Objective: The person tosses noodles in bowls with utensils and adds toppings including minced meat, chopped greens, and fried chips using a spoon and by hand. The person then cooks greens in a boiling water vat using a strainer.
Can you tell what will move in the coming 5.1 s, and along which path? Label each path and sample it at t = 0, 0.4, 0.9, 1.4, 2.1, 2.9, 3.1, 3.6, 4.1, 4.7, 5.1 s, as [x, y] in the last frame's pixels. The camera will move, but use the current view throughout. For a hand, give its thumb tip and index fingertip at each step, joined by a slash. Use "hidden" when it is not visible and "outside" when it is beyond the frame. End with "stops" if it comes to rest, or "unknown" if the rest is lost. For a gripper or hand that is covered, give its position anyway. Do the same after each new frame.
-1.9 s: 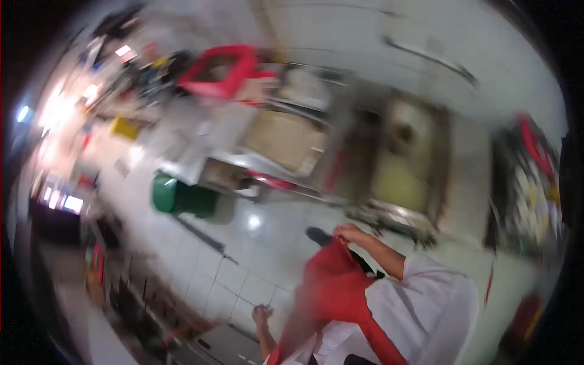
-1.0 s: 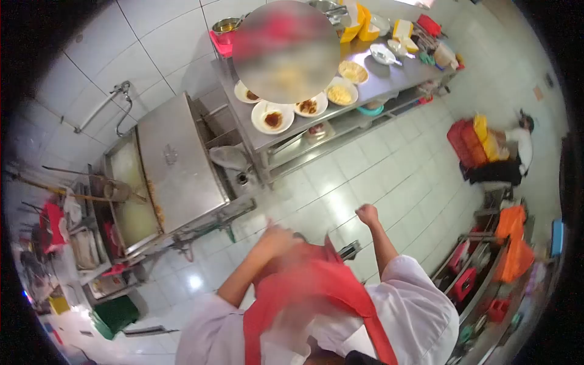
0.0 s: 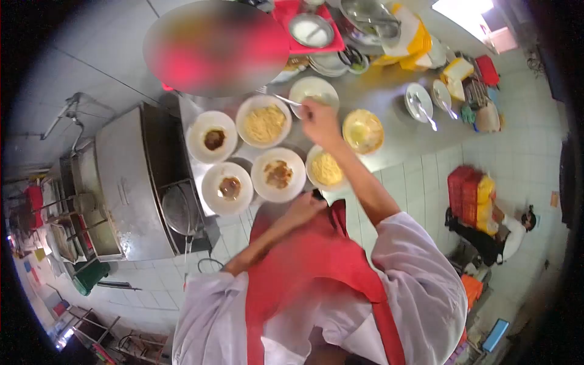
white mixing bowl: [327, 168] [332, 164] [345, 175] [396, 172] [423, 169] [431, 161] [432, 159] [446, 166] [447, 148] [457, 119] [459, 106]
metal fork: [287, 100] [352, 169] [366, 175] [436, 177] [452, 186] [454, 178] [462, 181] [460, 171] [474, 156] [479, 124] [479, 109]
portion of yellow noodles: [327, 169] [329, 164] [335, 175] [391, 169] [419, 170] [427, 160] [431, 159] [440, 164] [445, 147] [455, 119] [456, 106]
left hand: [324, 202]/[317, 196] [321, 174]/[314, 165] [322, 173]/[318, 164] [378, 155]/[377, 150] [418, 145]/[408, 140] [424, 138]/[418, 135] [425, 138]/[416, 133] [442, 144]/[431, 140] [442, 125]/[438, 128] [447, 99]/[446, 102] [451, 91]/[450, 96]
right hand: [303, 109]/[303, 108] [367, 171]/[370, 171] [375, 173]/[379, 171] [441, 180]/[446, 179] [458, 188]/[464, 189] [456, 181]/[459, 183] [463, 181]/[469, 184] [462, 173]/[467, 175] [473, 158]/[479, 161] [480, 125]/[483, 125] [480, 112]/[483, 112]

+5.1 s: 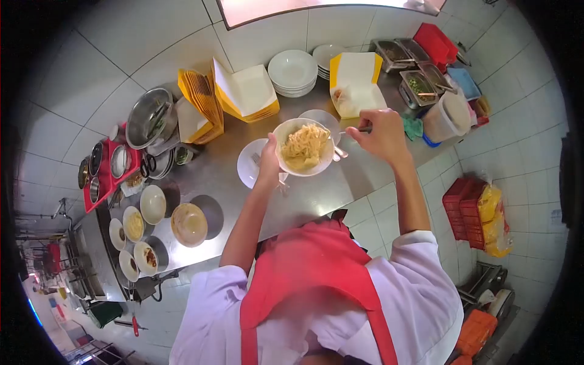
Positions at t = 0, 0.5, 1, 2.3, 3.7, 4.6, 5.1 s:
white mixing bowl: [302, 147] [304, 131] [294, 123] [292, 96] [173, 254] [167, 252] [167, 252]
white mixing bowl: [133, 224] [133, 224] [133, 224] [133, 224] [133, 224] [128, 224] [162, 246]
metal fork: [342, 132] [321, 118] [334, 112] [326, 126] [134, 215] hidden hidden
portion of yellow noodles: [305, 146] [301, 132] [308, 122] [313, 132] stops
portion of yellow noodles: [135, 225] [135, 225] [135, 225] [135, 225] [135, 225] [129, 227] [164, 247]
left hand: [274, 133]/[293, 134] [275, 115]/[285, 118] [279, 107]/[281, 113] [285, 92]/[276, 84] [168, 272]/[173, 269] [160, 270]/[167, 265] [163, 267]/[163, 254]
right hand: [344, 137]/[356, 133] [327, 118]/[338, 115] [343, 111]/[355, 112] [338, 123]/[346, 122] [143, 216]/[141, 210] [135, 216]/[132, 208] [174, 231]/[170, 225]

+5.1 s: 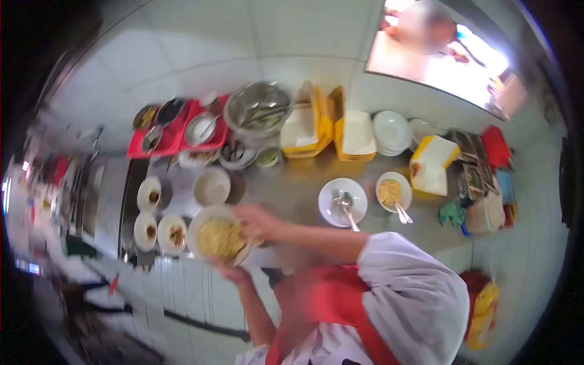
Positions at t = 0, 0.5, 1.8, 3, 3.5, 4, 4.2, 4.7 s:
white mixing bowl: [219, 236] [321, 236] [338, 238] [354, 223] [360, 221] [362, 217] [360, 220] [358, 225]
metal fork: hidden [343, 222] [367, 233] [392, 201] [390, 201] [374, 202] [378, 189] [374, 206]
portion of yellow noodles: [221, 238] [322, 241] [345, 248] [367, 227] [367, 227] [365, 221] [361, 220] [358, 233]
left hand: [209, 257]/[210, 243] [294, 246]/[303, 235] [303, 250]/[314, 235] [321, 230]/[327, 215] [329, 225]/[336, 214] [328, 217]/[340, 213] stops
right hand: [243, 228]/[241, 220] [356, 214]/[359, 207] [380, 218]/[387, 208] [399, 200]/[403, 188] [398, 202]/[400, 190] [381, 203]/[389, 192] [385, 184]/[391, 178] [386, 196]/[395, 186]

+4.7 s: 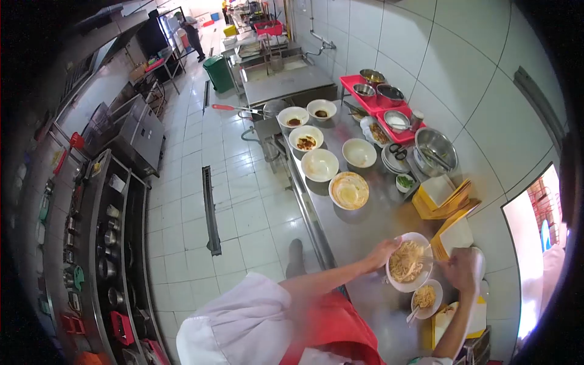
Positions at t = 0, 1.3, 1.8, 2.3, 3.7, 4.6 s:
white mixing bowl: [409, 262] [409, 256] [410, 250] [411, 257] [430, 259] [427, 255]
metal fork: [431, 261] [426, 262] [446, 253] [428, 262] [483, 245] [474, 248]
portion of yellow noodles: [406, 262] [407, 259] [413, 250] [410, 259] [444, 250] [435, 249]
left hand: [401, 238]/[403, 251] [403, 232]/[404, 248] [400, 227]/[406, 239] [401, 225]/[402, 235] [426, 225]/[431, 238] [422, 221]/[427, 234]
right hand: [442, 264]/[453, 265] [427, 264]/[436, 263] [453, 251]/[461, 258] [433, 264]/[440, 268] [485, 248]/[491, 255] [474, 250]/[483, 255]

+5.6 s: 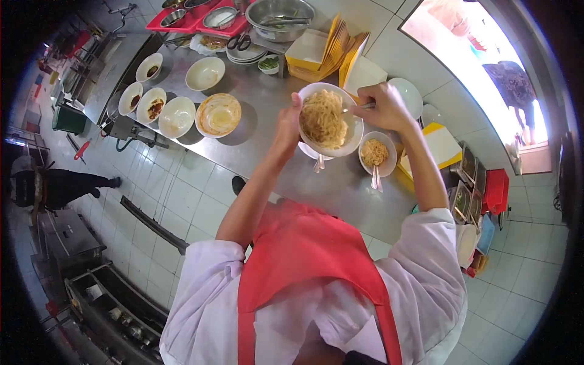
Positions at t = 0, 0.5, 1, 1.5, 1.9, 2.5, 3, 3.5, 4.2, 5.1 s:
white mixing bowl: [328, 120] [315, 115] [308, 109] [325, 96] [321, 91] [311, 96] [294, 96] [314, 97] [250, 62] [174, 68]
metal fork: [351, 109] [363, 73] [355, 114] [348, 124] [344, 130] [351, 128] [340, 118] [327, 107] [324, 133] hidden
portion of yellow noodles: [324, 119] [319, 100] [316, 118] [321, 126] [321, 132] stops
left hand: [292, 93]/[310, 105] [275, 96]/[296, 99] [304, 97]/[295, 97] [322, 108]/[316, 86] [316, 93]/[309, 81] [296, 91]/[289, 84] [275, 90]/[273, 85] [297, 94]/[292, 86] [232, 60]/[234, 59] [167, 80]/[169, 78]
right hand: [359, 110]/[374, 106] [368, 74]/[385, 79] [362, 112]/[372, 113] [350, 114]/[356, 117] [350, 130]/[355, 132] [357, 138]/[356, 138] [346, 129]/[346, 127] [350, 126]/[353, 128] [319, 147]/[316, 148] [181, 52]/[179, 53]

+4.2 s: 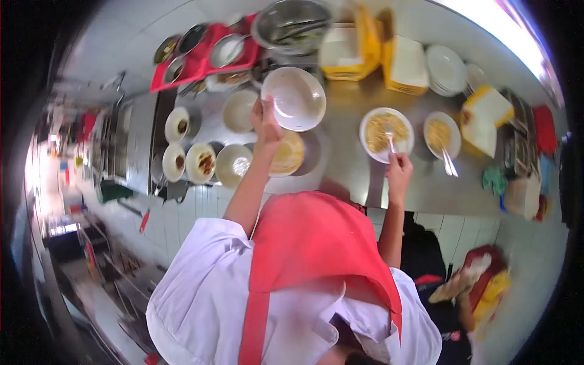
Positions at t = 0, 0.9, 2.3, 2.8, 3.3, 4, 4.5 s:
white mixing bowl: [294, 99] [203, 118] stops
steel pan of minced meat: [516, 111] [516, 111] [516, 111] [513, 106] [535, 110] [325, 230] [340, 203]
metal serving spoon: hidden hidden [522, 125] [518, 119] [485, 147] [318, 235] [352, 211]
left hand: [269, 99]/[270, 95] [202, 130]/[202, 127] [288, 148]/[288, 151] [371, 184]/[363, 182] [390, 153]/[385, 147] [314, 250]/[296, 225] [339, 226]/[316, 205]
right hand: [390, 155]/[388, 157] [205, 105]/[203, 106] [510, 125]/[504, 124] [510, 114]/[507, 115] [536, 141]/[536, 136] [373, 218]/[367, 208] [362, 200]/[361, 195]

